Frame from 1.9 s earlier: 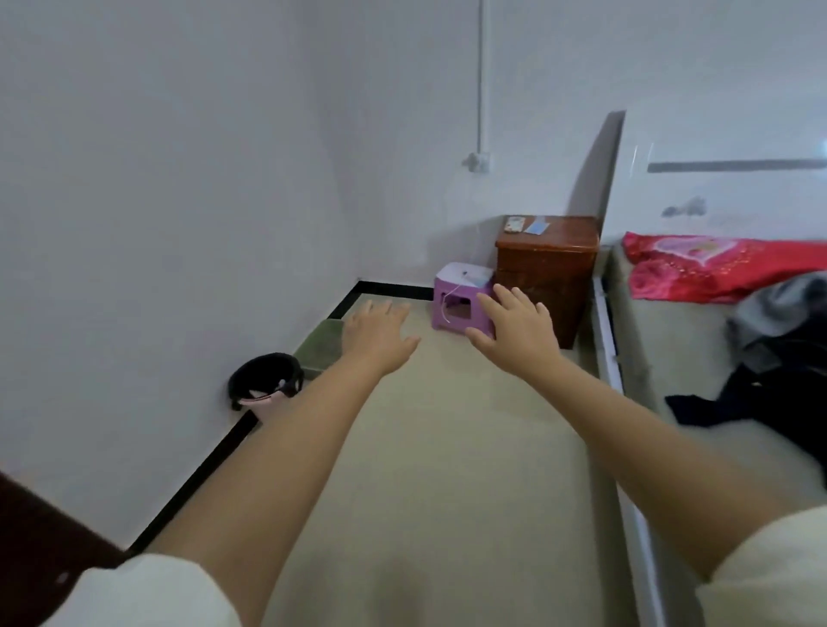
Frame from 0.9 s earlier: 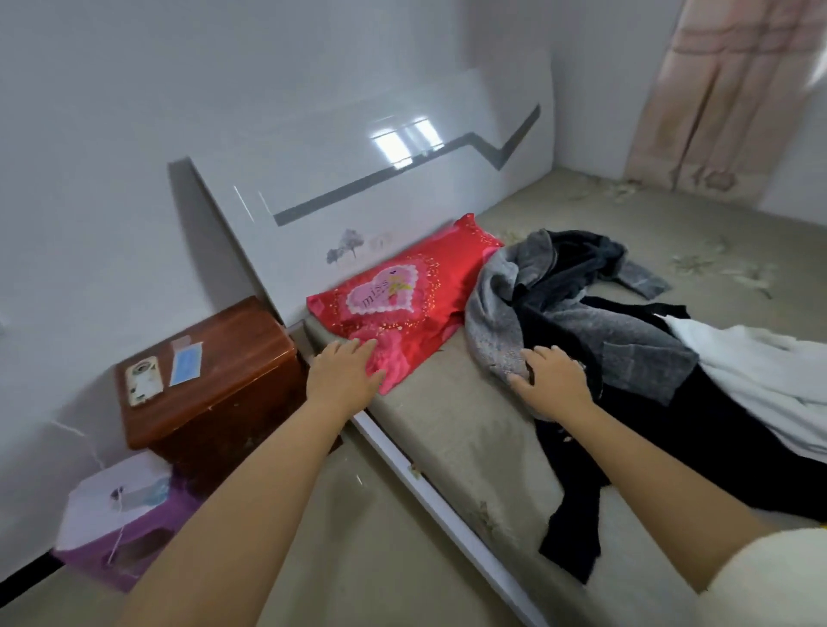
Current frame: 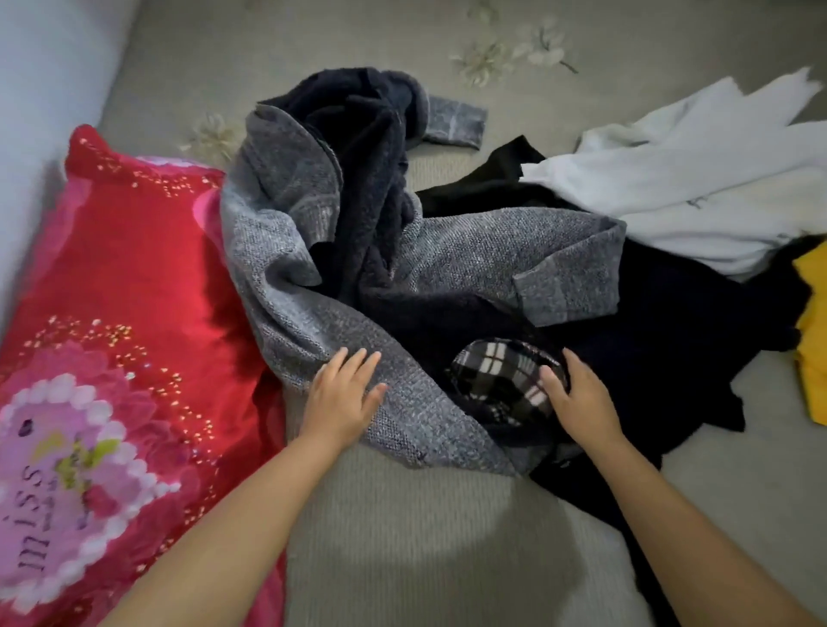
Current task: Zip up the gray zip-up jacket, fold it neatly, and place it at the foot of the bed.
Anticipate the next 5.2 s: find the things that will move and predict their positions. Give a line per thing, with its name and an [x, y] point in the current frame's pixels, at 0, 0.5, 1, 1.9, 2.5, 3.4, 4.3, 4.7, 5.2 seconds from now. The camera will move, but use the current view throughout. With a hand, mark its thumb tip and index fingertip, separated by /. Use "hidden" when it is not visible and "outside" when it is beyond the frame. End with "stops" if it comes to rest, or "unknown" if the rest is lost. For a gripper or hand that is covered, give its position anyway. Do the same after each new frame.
gray knit hooded zip-up jacket: [394, 278] [411, 300] [395, 378] [388, 525] [380, 378] [426, 423] [468, 319] [451, 381] [444, 412]
left hand: [392, 386]/[374, 348] [422, 373]/[392, 355] [310, 503]/[204, 472] outside/[290, 612] [331, 308]/[305, 275] [390, 287]/[371, 249] [436, 68]/[404, 33] [407, 236]/[395, 215] [415, 296]/[405, 286]
right hand: [540, 370]/[562, 350] [531, 394]/[559, 372] [562, 515]/[556, 444] outside/[531, 613] [442, 303]/[452, 286] [529, 368]/[545, 369] [648, 138]/[689, 122] [580, 334]/[577, 313] [563, 353]/[571, 357]

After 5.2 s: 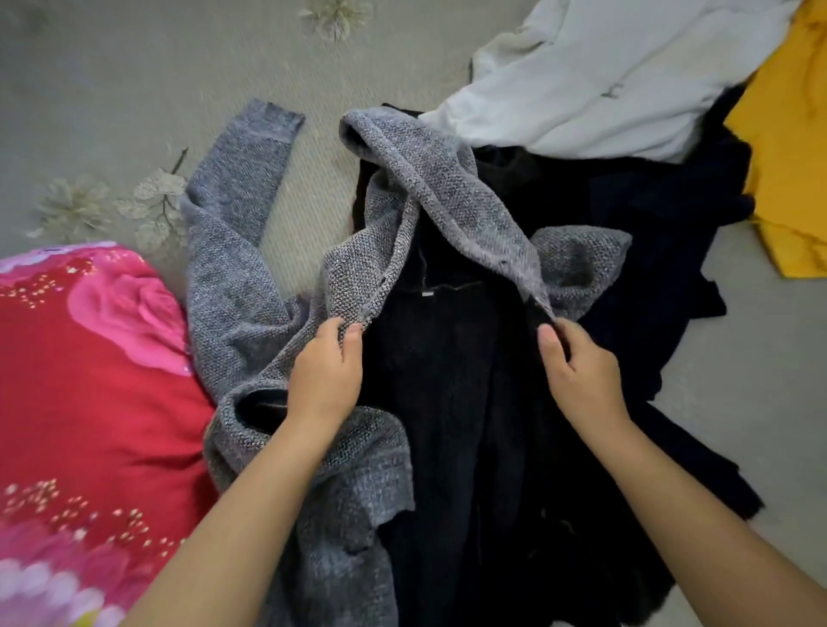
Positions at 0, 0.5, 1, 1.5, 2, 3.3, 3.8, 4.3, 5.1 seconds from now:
gray knit hooded zip-up jacket: [433, 427] [416, 467] [408, 416] [443, 524] hidden [535, 388] [450, 321] [450, 373] [478, 439]
left hand: [352, 322]/[339, 310] [303, 353]/[322, 320] [360, 298]/[347, 282] [224, 376]/[177, 252] unknown
right hand: [532, 325]/[541, 318] [525, 377]/[493, 367] [471, 308]/[466, 283] [518, 300]/[485, 208] unknown

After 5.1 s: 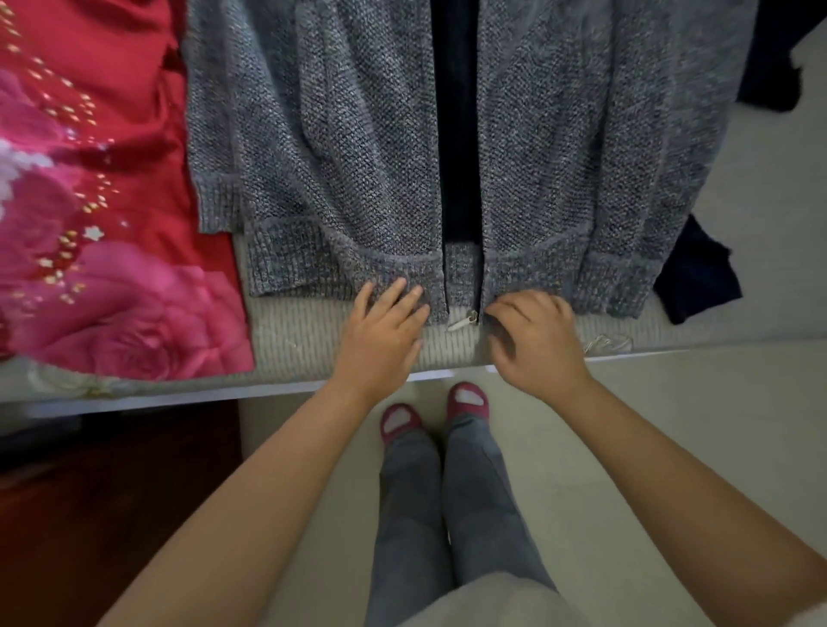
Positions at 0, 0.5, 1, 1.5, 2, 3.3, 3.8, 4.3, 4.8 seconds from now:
gray knit hooded zip-up jacket: [459, 103] [456, 100] [462, 101] [459, 88] [456, 98] [468, 93] [462, 111] [462, 122] [466, 131]
left hand: [416, 335]/[415, 316] [400, 352]/[397, 323] [403, 319]/[368, 285] [405, 293]/[402, 275] [420, 285]/[406, 254] [430, 272]/[421, 250] [440, 282]/[431, 255] [452, 294]/[439, 263] [446, 294]/[434, 270]
right hand: [495, 326]/[488, 310] [494, 314]/[497, 325] [459, 307]/[505, 275] [471, 303]/[492, 274] [473, 302]/[487, 285] [482, 301]/[499, 261] [483, 319]/[487, 276] [481, 320]/[486, 280] [477, 312]/[490, 276]

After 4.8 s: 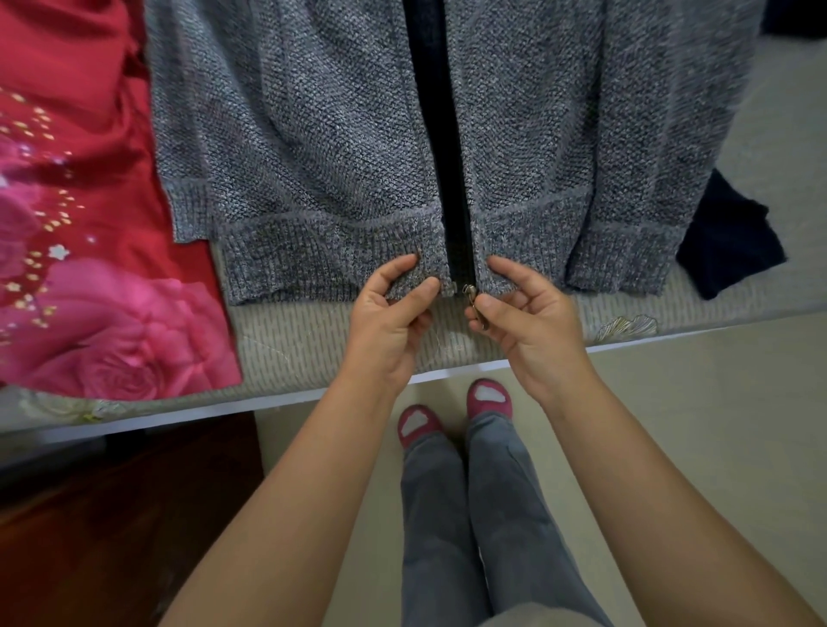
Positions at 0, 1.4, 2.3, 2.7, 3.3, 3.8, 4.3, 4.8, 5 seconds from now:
gray knit hooded zip-up jacket: [437, 97] [440, 114] [427, 101] [425, 89] [434, 87] [428, 97] [430, 95] [424, 23] [428, 39]
left hand: [436, 286]/[419, 260] [443, 301]/[429, 272] [443, 295]/[425, 273] [435, 280]/[413, 269] [444, 290]/[414, 279] [436, 286]/[404, 280] [434, 294]/[409, 279] [449, 237]/[358, 163] [447, 236]/[360, 161]
right hand: [471, 303]/[481, 260] [457, 299]/[473, 262] [463, 273]/[476, 276] [463, 280]/[466, 284] [454, 274]/[466, 281] [450, 276]/[466, 287] [457, 216]/[475, 222] [454, 213]/[471, 215] [452, 208]/[473, 212]

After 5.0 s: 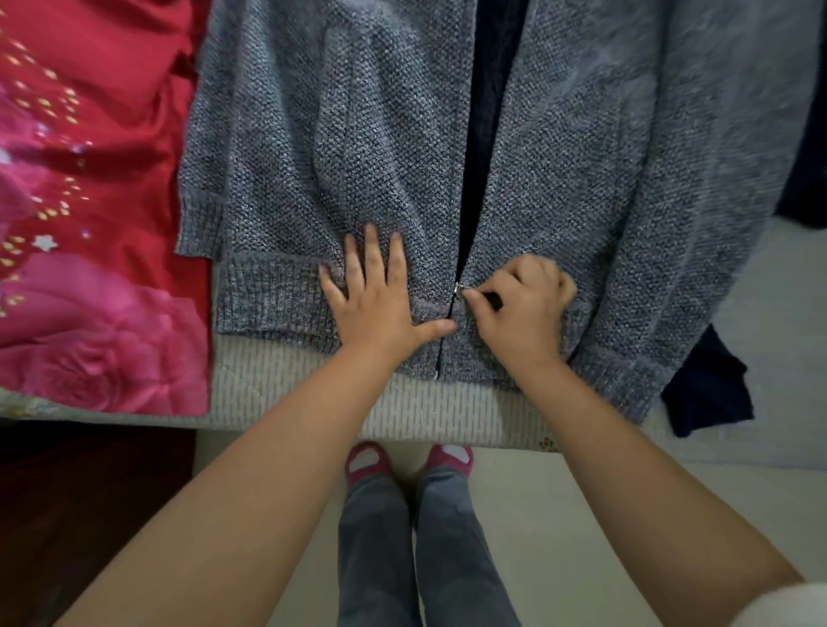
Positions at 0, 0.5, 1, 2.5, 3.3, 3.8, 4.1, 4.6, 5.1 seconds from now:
gray knit hooded zip-up jacket: [485, 136] [492, 115] [492, 74] [494, 39] [506, 40] [500, 42] [497, 49] [505, 30] [506, 14]
left hand: [455, 316]/[389, 222] [455, 320]/[391, 228] [495, 173]/[432, 64] [499, 85]/outside [500, 81]/outside [496, 86]/outside [495, 92]/outside outside outside
right hand: [467, 291]/[485, 299] [504, 184]/[524, 187] [497, 175]/[516, 178] [516, 15]/[532, 32] [522, 59]/[526, 80] outside outside outside outside

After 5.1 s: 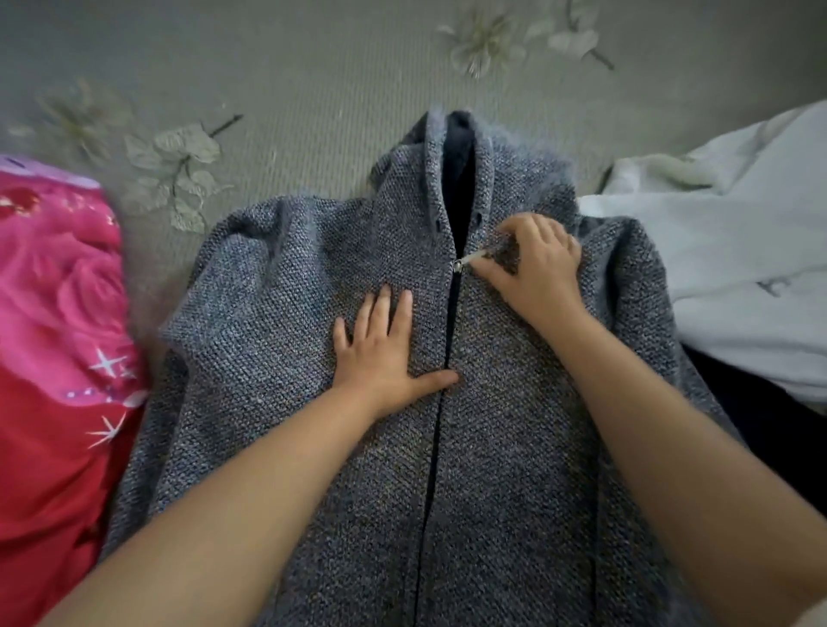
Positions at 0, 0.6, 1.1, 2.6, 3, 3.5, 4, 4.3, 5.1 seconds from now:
gray knit hooded zip-up jacket: [433, 452] [452, 412] [447, 414] hidden hidden outside outside [496, 463] [481, 527]
left hand: [464, 365]/[405, 283] [411, 215]/[386, 176] [402, 234]/[381, 160] unknown
right hand: [473, 252]/[500, 226] [582, 257]/[632, 264] [562, 255]/[618, 213] unknown

